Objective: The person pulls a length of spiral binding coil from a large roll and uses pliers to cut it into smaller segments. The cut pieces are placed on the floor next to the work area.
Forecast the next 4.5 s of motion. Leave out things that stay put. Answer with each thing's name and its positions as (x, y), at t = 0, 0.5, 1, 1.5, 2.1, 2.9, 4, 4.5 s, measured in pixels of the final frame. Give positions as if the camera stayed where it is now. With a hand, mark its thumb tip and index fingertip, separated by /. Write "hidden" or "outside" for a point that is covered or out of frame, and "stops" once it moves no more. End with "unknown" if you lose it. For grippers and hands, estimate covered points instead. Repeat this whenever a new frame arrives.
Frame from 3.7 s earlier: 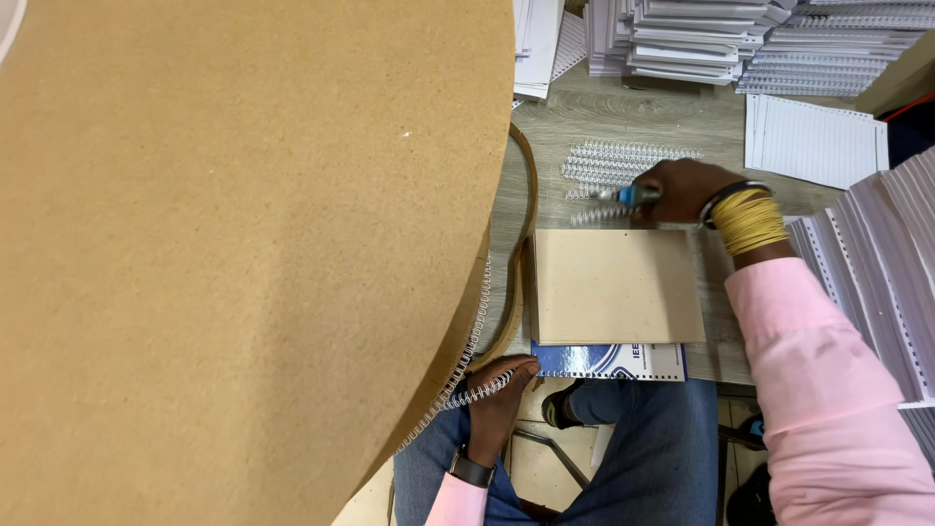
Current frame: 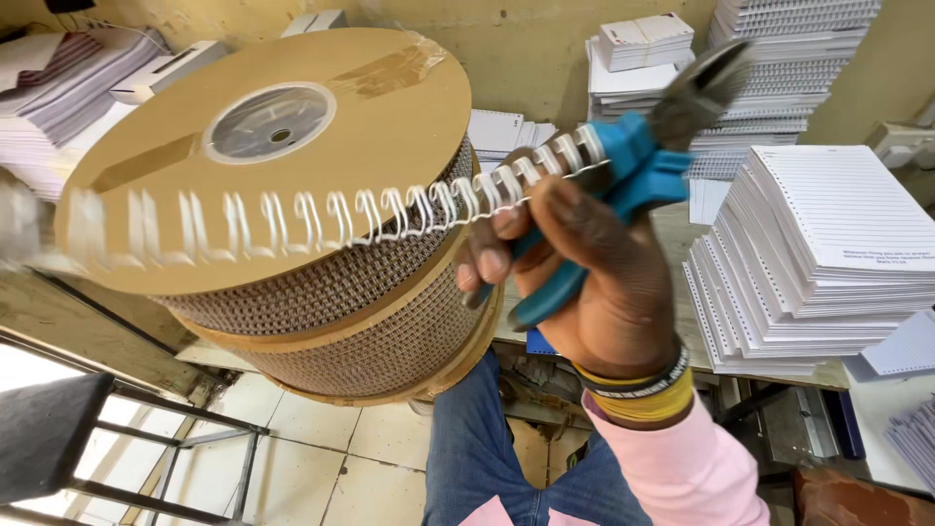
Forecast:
blue-handled cutting pliers: (636, 164) (740, 335) (833, 465) (668, 398) (650, 388) (649, 390) (541, 396) (541, 416)
long white binding coil strand: (365, 216) (574, 402) (618, 436) (542, 401) (536, 374) (526, 363) stops
right hand: (549, 209)/(543, 241) (697, 371)/(683, 353) (856, 399)/(843, 431) (652, 393)/(644, 401) (634, 384)/(633, 389) (635, 384)/(630, 388) (535, 414)/(545, 400) (522, 430)/(531, 442)

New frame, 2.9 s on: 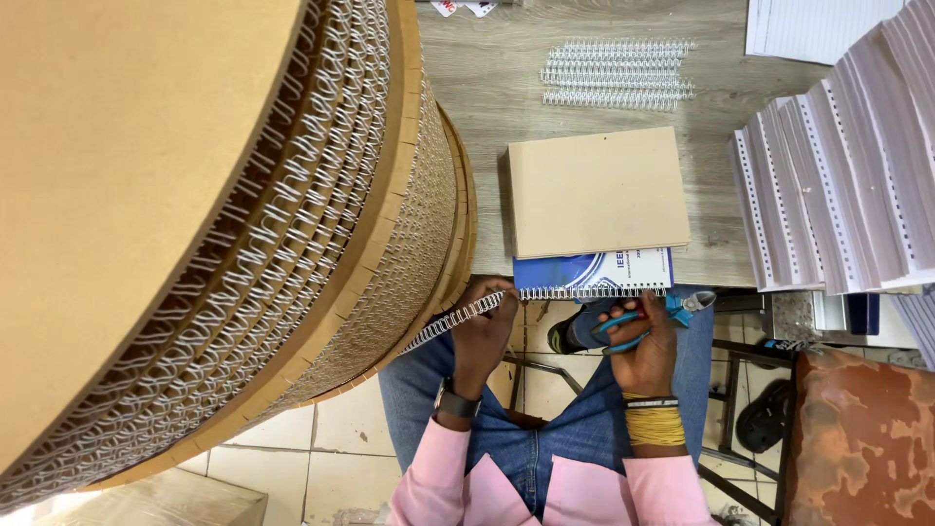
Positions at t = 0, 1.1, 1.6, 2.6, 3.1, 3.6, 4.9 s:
blue-handled cutting pliers: (668, 311) (534, 333) (531, 343) (637, 323) (603, 87) (630, 334) (678, 308)
long white binding coil strand: (511, 297) (506, 296) (507, 303) (469, 314) (468, 319) (455, 355) (518, 292)
short white coil segment: hidden hidden hidden (591, 305) (588, 104) (601, 102) (601, 102)
left hand: (511, 299)/(515, 299) (519, 293)/(537, 289) (542, 300)/(544, 290) (527, 306)/(534, 294) (536, 303)/(541, 297) (522, 345)/(565, 332) (513, 299)/(523, 299)
right hand: (649, 303)/(643, 308) (527, 358)/(538, 338) (510, 361)/(522, 377) (614, 310)/(607, 312) (610, 126)/(618, 102) (595, 349)/(593, 342) (656, 302)/(649, 303)

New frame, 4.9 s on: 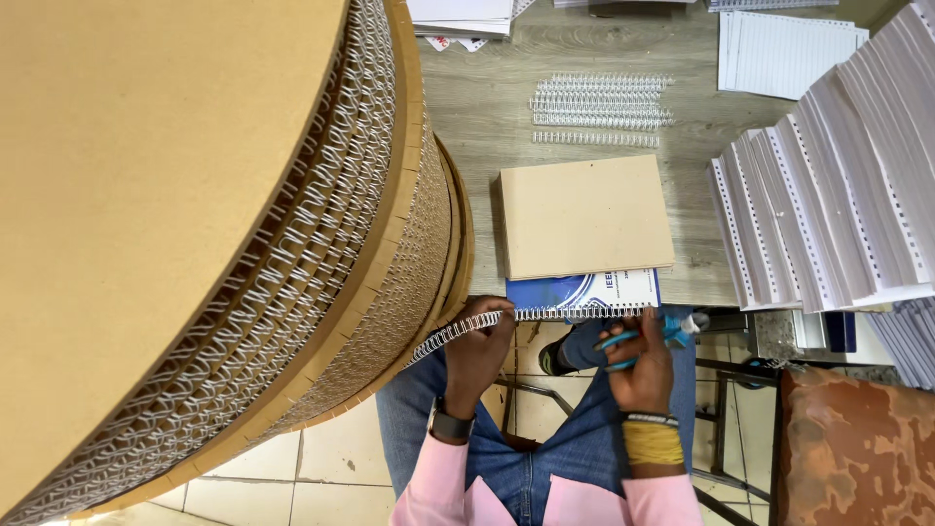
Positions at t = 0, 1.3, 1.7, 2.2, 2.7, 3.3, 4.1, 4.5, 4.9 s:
blue-handled cutting pliers: (666, 329) (530, 374) (615, 343) (605, 126) (648, 264) (675, 327) (638, 344) (652, 327) (578, 350)
long white binding coil strand: (511, 314) (477, 325) (462, 338) (464, 333) (447, 352) (517, 347) (513, 316) (501, 319) (505, 314)
short white coil segment: hidden hidden (589, 324) (596, 238) (602, 154) stops
left hand: (506, 321)/(516, 320) (531, 319)/(534, 311) (526, 327)/(530, 323) (524, 317)/(525, 308) (491, 334)/(518, 353) (472, 354)/(483, 355) (513, 325)/(515, 325) (514, 318)/(513, 324) (517, 313)/(529, 304)
right hand: (645, 323)/(638, 324) (510, 386)/(516, 403) (589, 330)/(587, 331) (620, 152)/(621, 145) (617, 279)/(616, 280) (651, 322)/(652, 326) (627, 334)/(613, 336) (629, 318)/(630, 324) (557, 371)/(563, 348)

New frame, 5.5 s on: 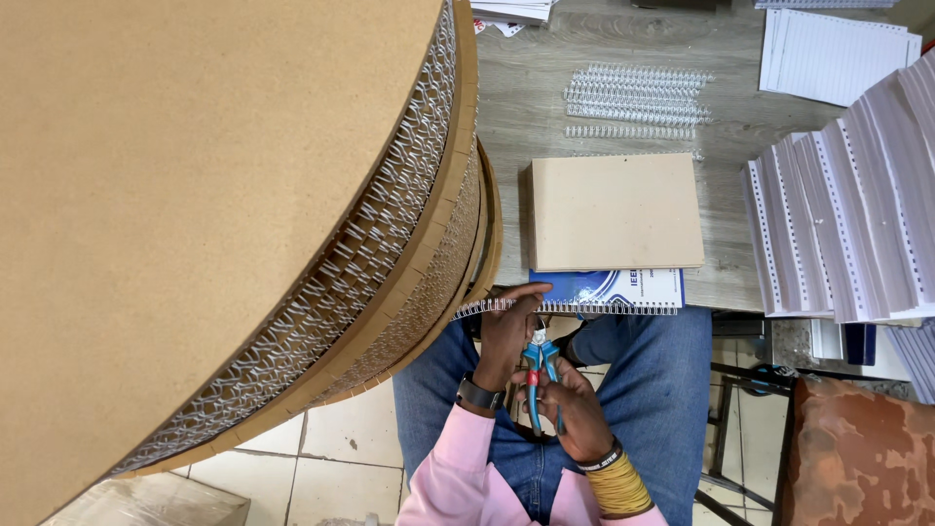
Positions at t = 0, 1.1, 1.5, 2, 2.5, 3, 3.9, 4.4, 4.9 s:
blue-handled cutting pliers: (541, 355) (547, 349) (543, 353) (639, 337) (659, 110) (640, 101) (650, 342) (701, 351) (685, 331)
long white binding coil strand: (511, 305) (511, 311) (504, 316) (485, 327) (488, 318) (486, 319) (470, 359) (538, 351) (530, 314)
short white coil segment: (636, 155) hidden hidden hidden hidden (619, 143) (631, 118) stops
short white coil segment: hidden hidden hidden (609, 317) (621, 114) hidden hidden hidden hidden
left hand: (540, 304)/(552, 299) (540, 311)/(553, 301) (555, 316)/(556, 306) (554, 321)/(554, 309) (546, 306)/(545, 303) (546, 308)/(545, 306) (498, 350)/(531, 375) (487, 355)/(497, 346) (495, 336)/(500, 332)
right hand: (539, 398)/(535, 373) (535, 374)/(535, 364) (524, 366)/(531, 379) (614, 324)/(610, 329) (671, 148)/(673, 140) (647, 142)/(652, 131) (618, 357)/(610, 358) (674, 344)/(678, 345) (649, 323)/(653, 328)

